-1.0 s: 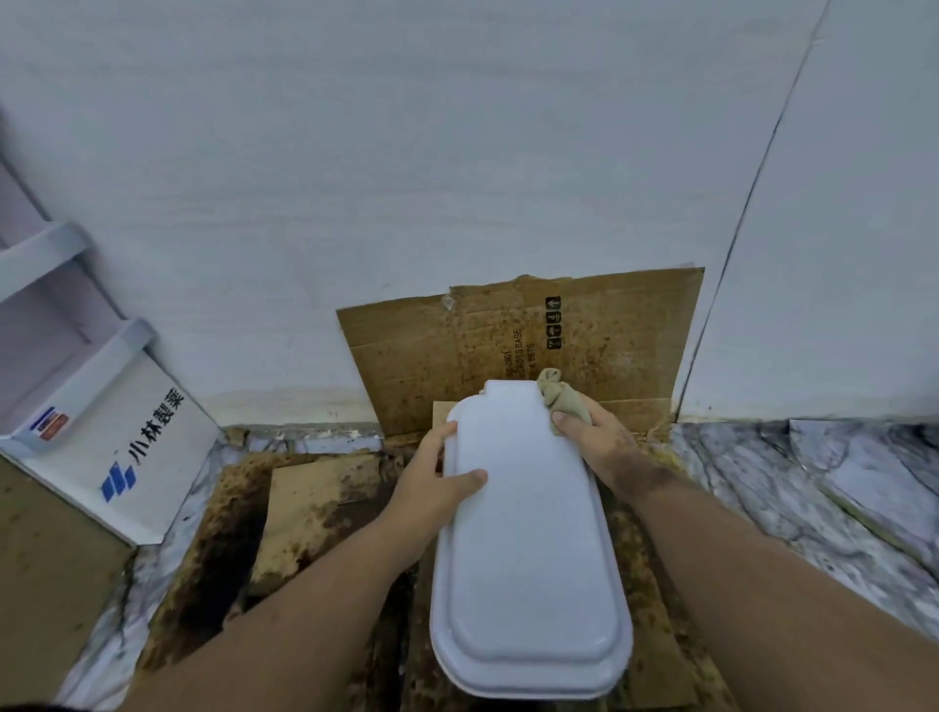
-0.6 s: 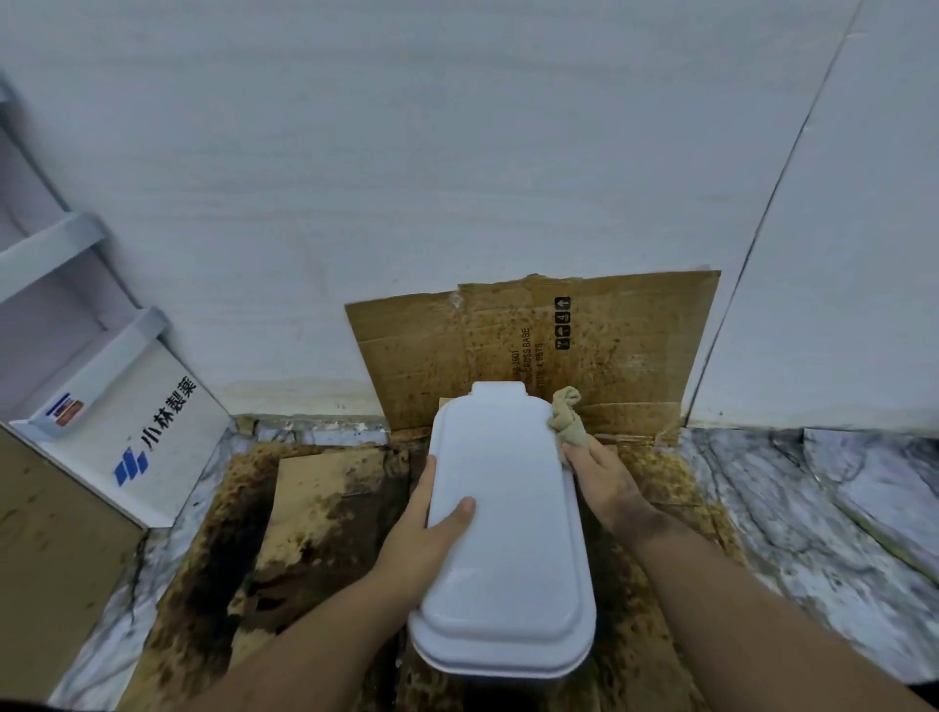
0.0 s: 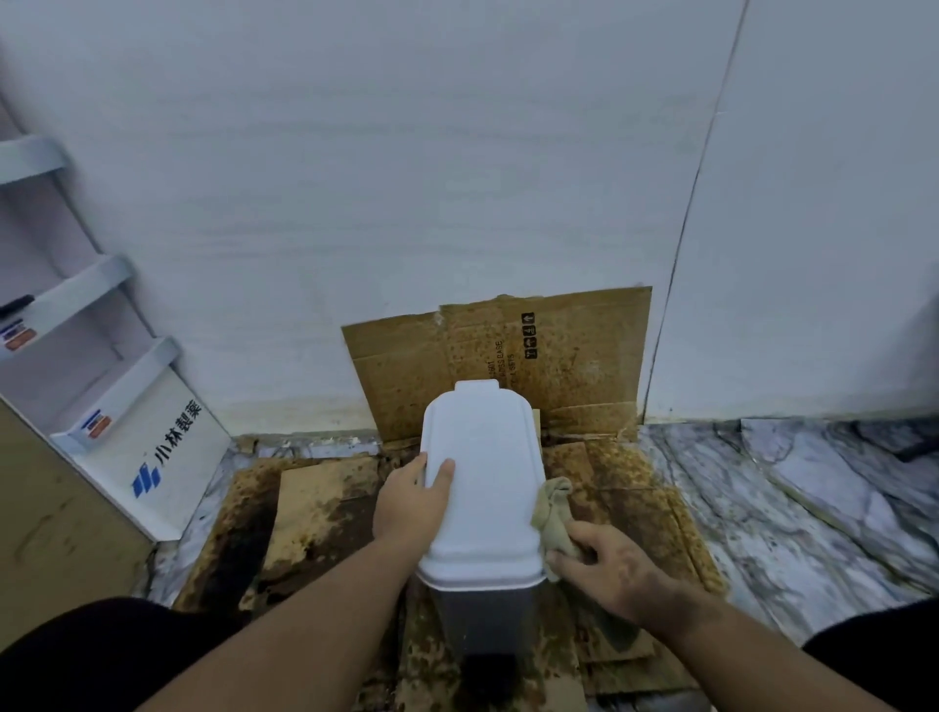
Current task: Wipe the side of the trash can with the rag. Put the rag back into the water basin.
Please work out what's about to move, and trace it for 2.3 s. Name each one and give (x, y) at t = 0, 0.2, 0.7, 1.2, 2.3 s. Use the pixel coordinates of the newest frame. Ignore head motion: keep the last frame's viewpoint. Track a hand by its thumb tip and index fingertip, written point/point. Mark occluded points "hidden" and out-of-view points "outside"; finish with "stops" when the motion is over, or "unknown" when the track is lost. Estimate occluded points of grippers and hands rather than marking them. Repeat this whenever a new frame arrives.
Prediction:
beige rag: (553, 518) (562, 550) (773, 366) outside outside
left hand: (448, 453)/(428, 450) (462, 471)/(447, 464) (616, 417)/(588, 374) outside/(936, 627) outside/(881, 711)
right hand: (546, 560)/(544, 553) (572, 585)/(582, 601) (797, 401)/(774, 390) outside outside

